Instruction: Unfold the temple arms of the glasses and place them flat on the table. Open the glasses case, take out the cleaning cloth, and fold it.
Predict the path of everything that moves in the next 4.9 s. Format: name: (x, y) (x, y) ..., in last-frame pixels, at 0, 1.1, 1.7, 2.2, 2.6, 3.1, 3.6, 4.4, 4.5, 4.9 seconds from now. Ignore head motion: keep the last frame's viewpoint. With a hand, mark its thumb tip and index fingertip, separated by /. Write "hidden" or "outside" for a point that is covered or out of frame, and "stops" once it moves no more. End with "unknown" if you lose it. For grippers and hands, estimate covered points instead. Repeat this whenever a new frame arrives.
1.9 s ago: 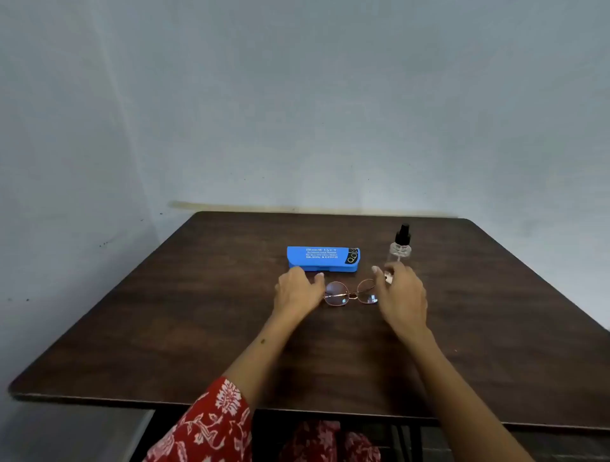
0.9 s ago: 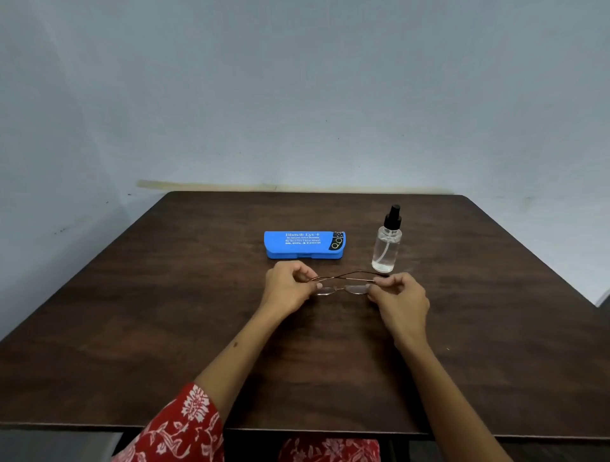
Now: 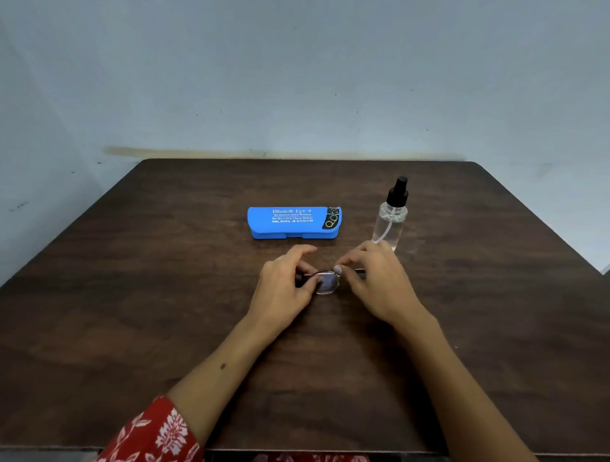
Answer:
metal-framed glasses: (339, 278) (350, 281) (350, 278) (362, 278) stops
blue glasses case: (295, 222) (295, 222) (295, 222) (295, 222) (295, 222) (295, 222) (295, 222) (245, 233) stops
left hand: (317, 277)/(317, 246) (325, 278)/(324, 271) (316, 270)/(317, 267) (322, 267)/(323, 265) (319, 274)/(317, 258) (259, 231)/(243, 202) (259, 245)/(232, 202) (222, 255)/(208, 214) (221, 254)/(207, 213) (220, 254)/(203, 212)
right hand: (337, 263)/(334, 263) (407, 242)/(400, 232) (419, 243)/(405, 238) (429, 244)/(417, 233) (466, 252)/(459, 223) (258, 198)/(247, 171) (290, 229)/(299, 195) (240, 240)/(239, 229) (235, 244)/(238, 230) (230, 246)/(234, 227)

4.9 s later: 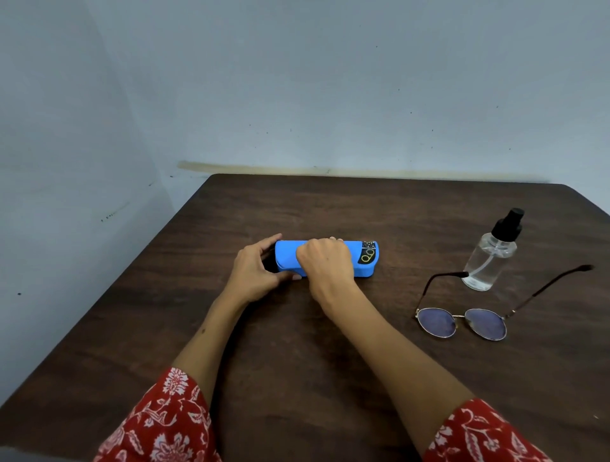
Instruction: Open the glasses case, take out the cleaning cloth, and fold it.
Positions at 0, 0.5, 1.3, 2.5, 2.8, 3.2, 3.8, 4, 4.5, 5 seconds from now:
blue glasses case: (326, 258) (322, 251) (317, 249) (310, 249) stops
yellow cleaning cloth: hidden (314, 261) (314, 261) (302, 254) (321, 232) (320, 315) (413, 384) (419, 418) (395, 399) (388, 397)
left hand: (299, 278)/(280, 233) (297, 281)/(277, 229) (291, 274)/(267, 230) (285, 271)/(262, 229) (289, 275)/(252, 229) (343, 280)/(355, 275) (421, 420)/(434, 404) (435, 443)/(451, 415) (388, 391)/(421, 392) (384, 373)/(402, 378)
right hand: (309, 270)/(312, 250) (321, 217)/(326, 221) (344, 197)/(334, 185) (336, 246)/(335, 242) (326, 204)/(326, 201) (318, 254)/(328, 243) (418, 308)/(434, 313) (469, 314)/(493, 337) (418, 424)/(412, 405) (409, 392)/(406, 358)

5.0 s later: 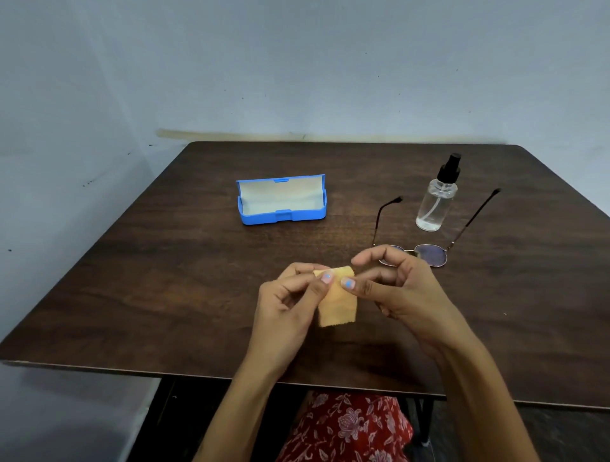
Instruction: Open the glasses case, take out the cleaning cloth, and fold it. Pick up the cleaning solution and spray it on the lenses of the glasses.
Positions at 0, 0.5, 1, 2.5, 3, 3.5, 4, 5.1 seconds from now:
yellow cleaning cloth: (336, 297) (341, 289) (341, 293) (347, 303) (349, 307) (359, 307) (352, 309) (352, 309)
clear spray bottle with black nozzle: (439, 194) (439, 194) (439, 194) (439, 194) (439, 194) (439, 194) (439, 194) (527, 233)
left hand: (330, 273)/(346, 279) (333, 276)/(336, 264) (335, 279)/(333, 267) (340, 296)/(342, 285) (345, 306)/(349, 292) (351, 304)/(357, 290) (555, 274)/(497, 243) (565, 257)/(486, 234)
right hand: (347, 283)/(350, 266) (351, 266)/(353, 257) (345, 268)/(357, 256) (355, 300)/(352, 293) (357, 306)/(351, 299) (363, 307)/(359, 300) (505, 234)/(496, 222) (494, 248)/(515, 228)

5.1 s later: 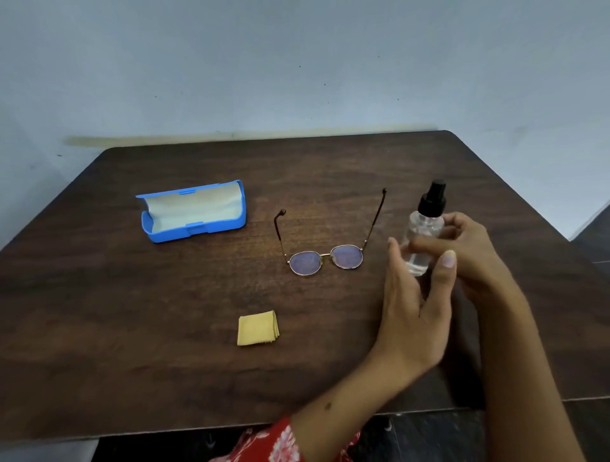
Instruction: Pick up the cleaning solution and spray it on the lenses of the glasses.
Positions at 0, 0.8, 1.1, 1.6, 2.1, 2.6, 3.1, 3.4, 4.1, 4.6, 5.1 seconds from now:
metal-framed glasses: (326, 254) (325, 255) (322, 255) (296, 240) (286, 229) (291, 222) (284, 220) (277, 213) (266, 208) (266, 209) (272, 218)
clear spray bottle with black nozzle: (424, 231) (355, 270) (351, 265) (299, 229) (299, 248) (300, 252) (303, 246) (327, 237) (354, 208) (358, 194) (357, 199)
left hand: (454, 256)/(393, 232) (294, 265)/(293, 247) (288, 254)/(291, 248) (263, 236)/(263, 225) (258, 230)/(256, 223) (256, 227)/(253, 218) (251, 224)/(246, 214) (241, 218)/(237, 210) (229, 215)/(225, 205) (230, 216)/(225, 203) (239, 223)/(234, 217)
right hand: (405, 245)/(424, 223) (342, 255)/(322, 257) (339, 248)/(326, 242) (285, 235)/(276, 171) (295, 252)/(270, 201) (296, 252)/(274, 208) (302, 249)/(275, 191) (321, 243)/(304, 192) (335, 209)/(361, 172) (335, 190)/(364, 172) (267, 282)/(286, 272)

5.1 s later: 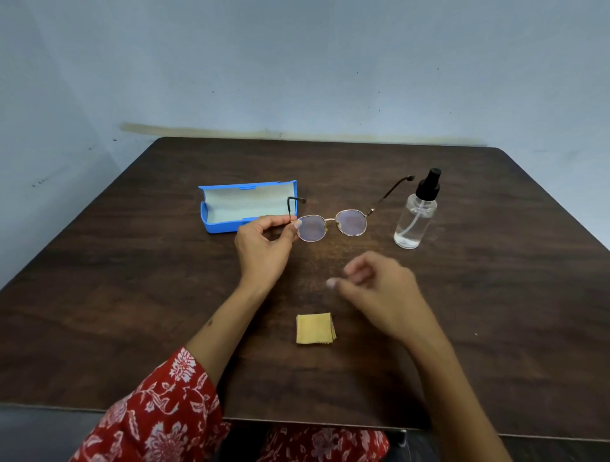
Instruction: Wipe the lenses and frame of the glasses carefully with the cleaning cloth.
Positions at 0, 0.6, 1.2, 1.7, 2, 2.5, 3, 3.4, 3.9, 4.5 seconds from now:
metal-framed glasses: (331, 220) (332, 237) (330, 234) (328, 233) (328, 233) (326, 232) (324, 232) stops
yellow cleaning cloth: (315, 329) (324, 287) (311, 244) (307, 246) (308, 247) (310, 241) (302, 245) (305, 243) (300, 243) (297, 242)
left hand: (297, 222)/(294, 216) (300, 239)/(298, 233) (299, 239)/(298, 232) (299, 234)/(295, 229) (298, 238)/(296, 230) (294, 240)/(292, 233) (292, 240)/(291, 231) (291, 239)/(291, 231) (291, 234)/(290, 229) (292, 230)/(291, 225)
right hand: (327, 283)/(345, 275) (313, 295)/(323, 282) (314, 260)/(310, 246) (313, 267)/(305, 249) (314, 270)/(307, 249) (315, 262)/(309, 247) (312, 262)/(303, 249) (311, 261)/(304, 249) (307, 260)/(299, 246) (303, 260)/(296, 249)

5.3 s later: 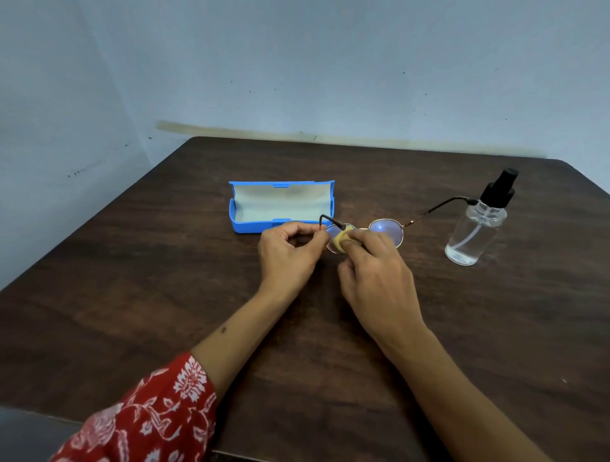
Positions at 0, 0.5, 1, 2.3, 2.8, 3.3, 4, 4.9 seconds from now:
metal-framed glasses: (365, 229) (363, 231) (363, 231) (375, 229) (377, 227) (376, 231) (374, 231) (378, 229)
yellow cleaning cloth: (344, 239) (333, 248) (340, 244) (348, 229) (349, 224) (345, 230) (342, 233) (349, 227)
right hand: (351, 265)/(346, 249) (344, 272)/(337, 254) (349, 269)/(341, 250) (353, 251)/(345, 236) (356, 254)/(350, 236) (355, 256)/(345, 238) (355, 257)/(341, 239) (359, 256)/(348, 238)

